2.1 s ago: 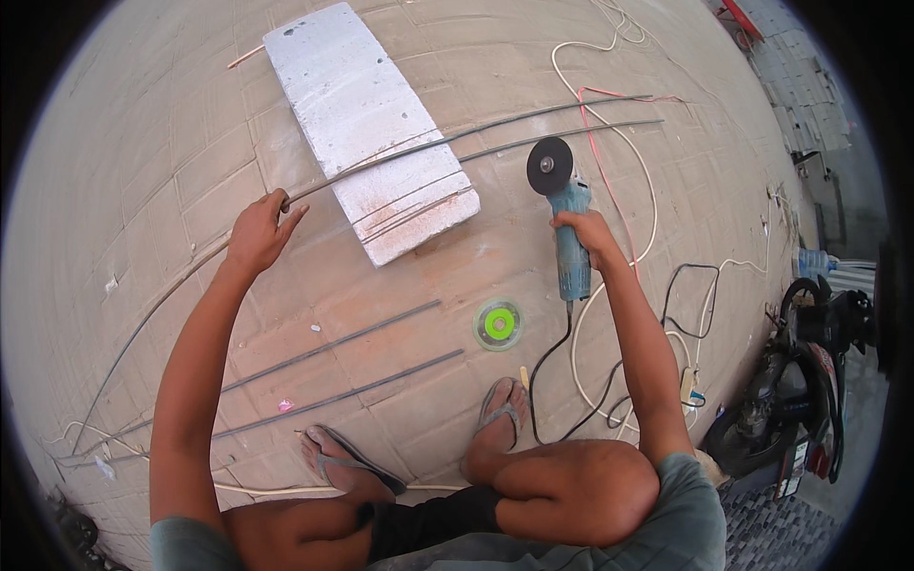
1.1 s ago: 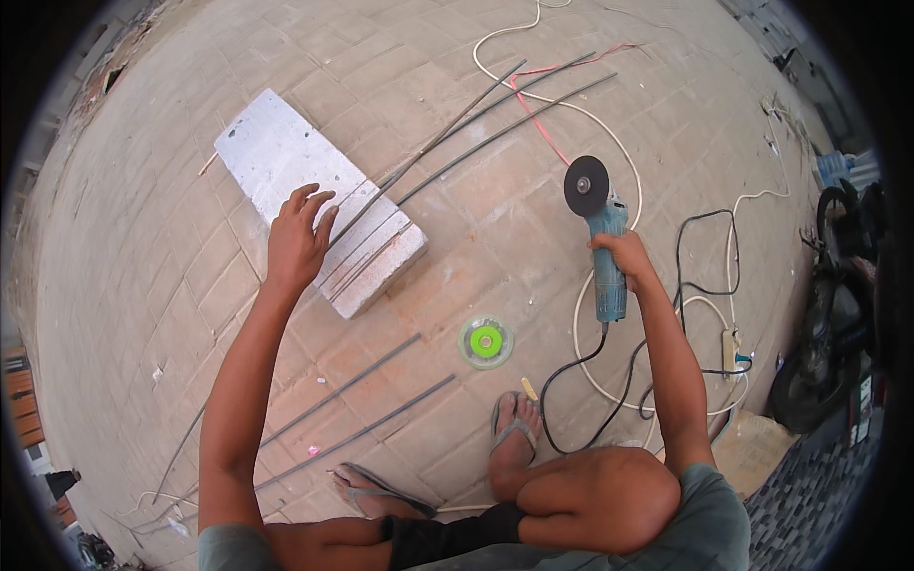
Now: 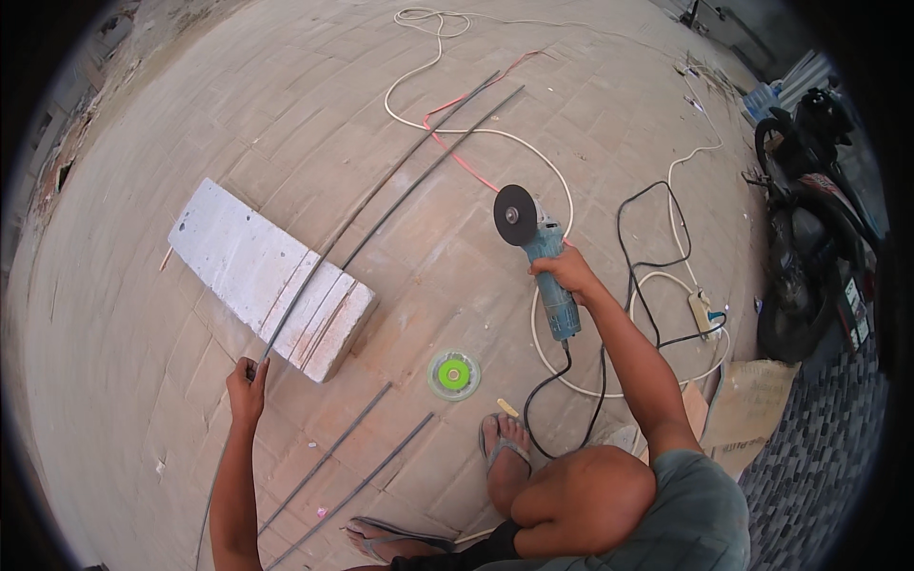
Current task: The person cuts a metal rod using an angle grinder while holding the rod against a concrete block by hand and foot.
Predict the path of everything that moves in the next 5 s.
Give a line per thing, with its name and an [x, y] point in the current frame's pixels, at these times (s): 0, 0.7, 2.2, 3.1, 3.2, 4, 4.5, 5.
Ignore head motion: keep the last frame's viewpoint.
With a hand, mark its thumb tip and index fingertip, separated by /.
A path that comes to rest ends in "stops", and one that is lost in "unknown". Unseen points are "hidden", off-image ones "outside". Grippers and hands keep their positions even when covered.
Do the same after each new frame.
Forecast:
teal angle grinder: [544, 257] [544, 260] [419, 244] [388, 247] [388, 247] [389, 239] stops
left hand: [265, 362]/[256, 375] [252, 378]/[246, 400] [274, 345]/[267, 371] stops
right hand: [533, 270]/[539, 254] [531, 273]/[535, 269] [410, 265]/[419, 251] [379, 267]/[397, 252] [379, 266]/[397, 252] [382, 261]/[397, 249] stops

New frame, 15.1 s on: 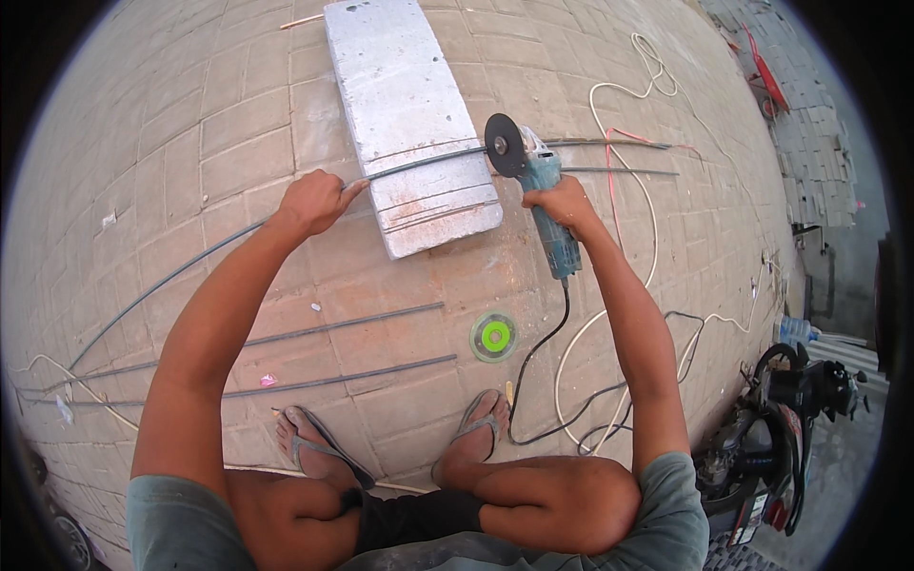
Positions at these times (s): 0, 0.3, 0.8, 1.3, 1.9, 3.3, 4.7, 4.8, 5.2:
teal angle grinder: [541, 186] [542, 188] [542, 190] [541, 189] [541, 184] [591, 235] [563, 265] [564, 265] [582, 269]
long metal rod: [348, 186] [349, 185] [349, 185] [349, 185] [347, 186] [294, 236] [423, 384] stops
right hand: [525, 202]/[539, 203] [527, 203]/[541, 205] [526, 204]/[543, 208] [527, 203]/[542, 205] [527, 201]/[540, 202] [575, 239]/[574, 241] [549, 233]/[536, 234] [549, 233]/[536, 233] [570, 238]/[552, 238]

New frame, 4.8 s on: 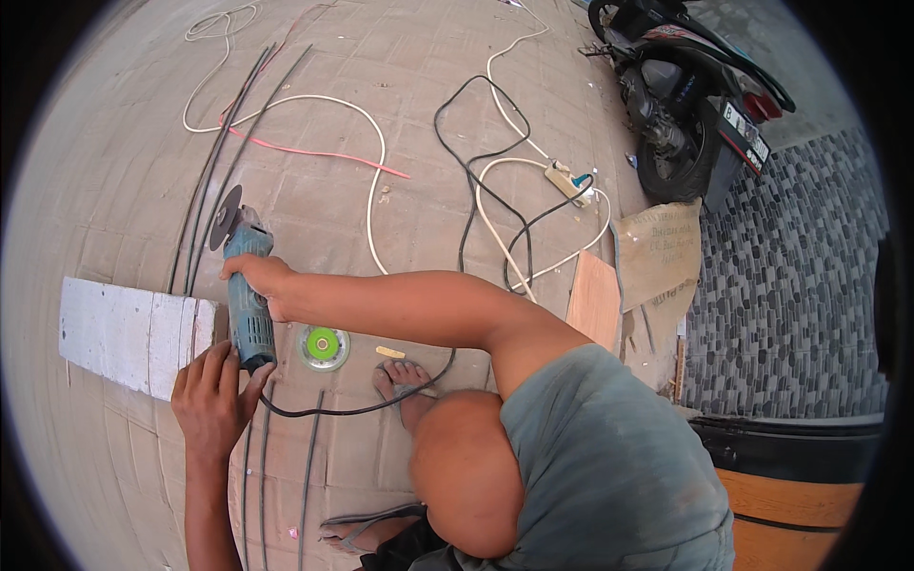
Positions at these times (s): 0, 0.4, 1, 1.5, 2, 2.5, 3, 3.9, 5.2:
teal angle grinder: [247, 274] [260, 253] [245, 240] [406, 133] [425, 136] [402, 142] [402, 142] [412, 138] [408, 152]
left hand: [258, 366]/[231, 352] [248, 338]/[228, 317] [306, 321]/[284, 305] [270, 339]/[255, 326] [244, 334]/[236, 331] [249, 396]/[241, 391] [250, 414]/[245, 409] [263, 408]/[257, 401] [297, 399]/[290, 390]
right hand: [223, 273]/[233, 273] [237, 249]/[244, 257] [237, 288]/[255, 264] [410, 162]/[430, 142] [425, 160]/[448, 144] [348, 295]/[334, 276] [337, 285]/[324, 260] [409, 166]/[448, 151] [563, 198]/[572, 190]

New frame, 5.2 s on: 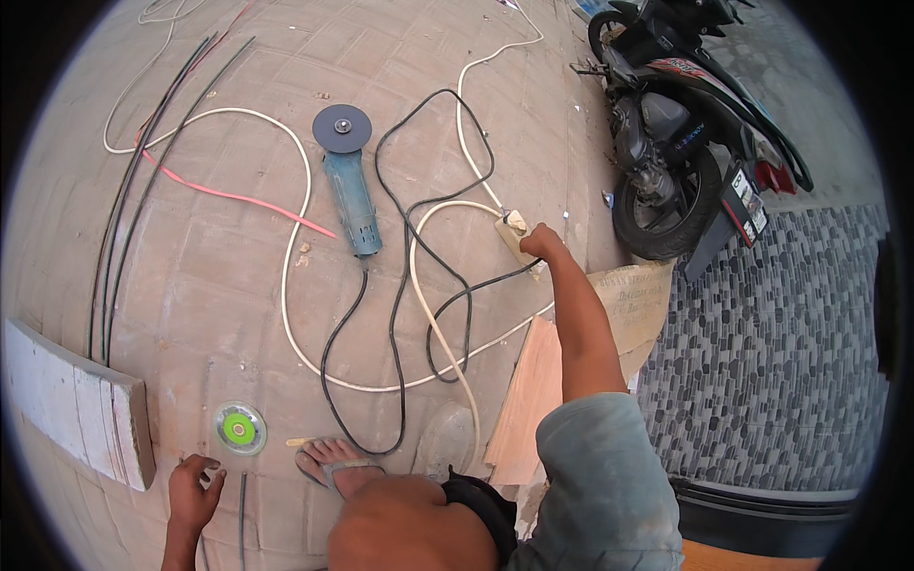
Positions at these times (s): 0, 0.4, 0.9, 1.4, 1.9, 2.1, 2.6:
teal angle grinder: [348, 181] [348, 181] [348, 181] [350, 173] [332, 209] [256, 265] [142, 401]
teal power plug: hidden [529, 244] [538, 237] [475, 220] stops
left hand: [221, 478]/[214, 470] [219, 482]/[212, 474] [228, 479]/[221, 471] [230, 475]/[222, 465] [214, 493]/[207, 484] [229, 478]/[224, 468] [129, 447]/[158, 427]
right hand: [522, 249]/[535, 238] [521, 256]/[527, 243] [525, 257]/[543, 238] [334, 225]/[373, 186] [322, 269]/[330, 238] [258, 353]/[248, 326] [149, 461]/[154, 452]

